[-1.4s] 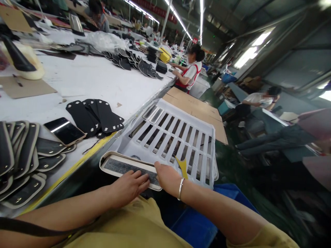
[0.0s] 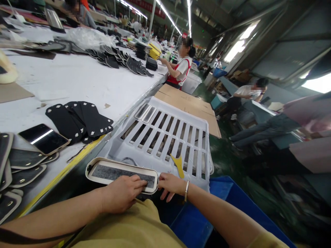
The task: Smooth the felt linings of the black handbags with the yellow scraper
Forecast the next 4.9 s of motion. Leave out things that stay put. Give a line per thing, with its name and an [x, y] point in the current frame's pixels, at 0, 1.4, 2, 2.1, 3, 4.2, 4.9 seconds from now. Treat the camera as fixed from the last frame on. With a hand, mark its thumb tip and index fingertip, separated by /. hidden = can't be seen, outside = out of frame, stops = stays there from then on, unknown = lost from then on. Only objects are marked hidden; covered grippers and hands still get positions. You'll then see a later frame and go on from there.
left hand: [135, 202]/[145, 190] [143, 188]/[150, 184] [142, 191]/[152, 182] [142, 190]/[151, 182] [136, 191]/[150, 175] [135, 191]/[149, 171] [136, 190]/[149, 171]
right hand: [159, 187]/[159, 184] [155, 177]/[160, 182] [157, 186]/[160, 191] [157, 185]/[159, 191] [156, 179]/[158, 188] [159, 177]/[157, 189] [154, 182]/[158, 190]

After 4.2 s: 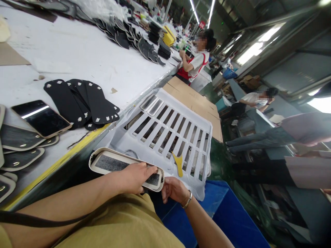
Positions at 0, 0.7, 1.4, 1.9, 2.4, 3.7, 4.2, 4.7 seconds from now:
right hand: [165, 178]/[161, 189] [159, 181]/[163, 191] [159, 181]/[163, 195] [160, 181]/[160, 191] [161, 180]/[160, 189] [164, 180]/[160, 189] [156, 179]/[159, 190] [162, 174]/[160, 190]

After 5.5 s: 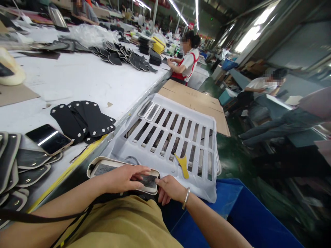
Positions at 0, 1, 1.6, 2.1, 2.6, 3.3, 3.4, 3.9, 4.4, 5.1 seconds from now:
black handbag with cream-edged grey felt panel: [124, 176] [130, 177] stops
left hand: [142, 188]/[152, 173] [95, 161]/[91, 173] [93, 163]/[92, 172] [91, 164]/[86, 173] [93, 165]/[87, 175] [93, 161]/[95, 173] [94, 162]/[93, 174] [95, 163]/[90, 174] stops

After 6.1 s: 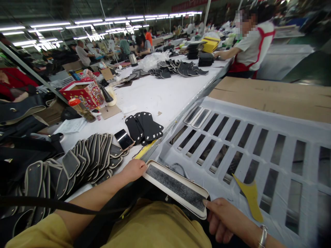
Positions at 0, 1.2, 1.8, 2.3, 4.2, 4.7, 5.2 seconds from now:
black handbag with cream-edged grey felt panel: [175, 189] [175, 189] [175, 189] [175, 189] [170, 184] [172, 183] [172, 187]
left hand: [148, 167]/[141, 172] [149, 164]/[141, 171] [143, 165]/[145, 168] [147, 166]/[144, 168] [144, 162]/[146, 174] [148, 161]/[142, 171] [142, 166]/[148, 170]

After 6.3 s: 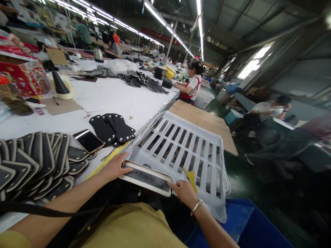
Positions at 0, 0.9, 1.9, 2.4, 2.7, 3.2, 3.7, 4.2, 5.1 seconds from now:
left hand: [132, 167]/[130, 153] [160, 175]/[164, 179] [159, 176]/[163, 181] [159, 180]/[159, 182] [158, 182]/[160, 182] [150, 171]/[155, 175] [149, 171]/[154, 176] [150, 174]/[153, 178] [141, 168]/[146, 171]
right hand: [169, 181]/[175, 191] [171, 177]/[170, 184] [169, 180]/[167, 185] [169, 183]/[168, 183] [166, 185]/[165, 183] [162, 172]/[165, 182] [157, 173]/[154, 175] [156, 175]/[153, 177] [151, 171]/[149, 175]

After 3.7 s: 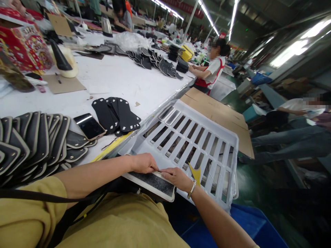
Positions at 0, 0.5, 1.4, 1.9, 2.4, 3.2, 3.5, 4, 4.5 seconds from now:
left hand: [153, 170]/[157, 177] [153, 173]/[156, 178] [143, 166]/[149, 170] [142, 166]/[148, 170] [133, 159]/[140, 161] [126, 156]/[133, 158] [126, 156]/[134, 160] unknown
right hand: [162, 174]/[158, 174] [160, 175]/[156, 176] [155, 171]/[152, 173] [146, 168]/[146, 173] [145, 166]/[142, 168] [134, 158]/[131, 160] [131, 159]/[129, 162] [155, 170]/[151, 167] [171, 191]/[168, 184]

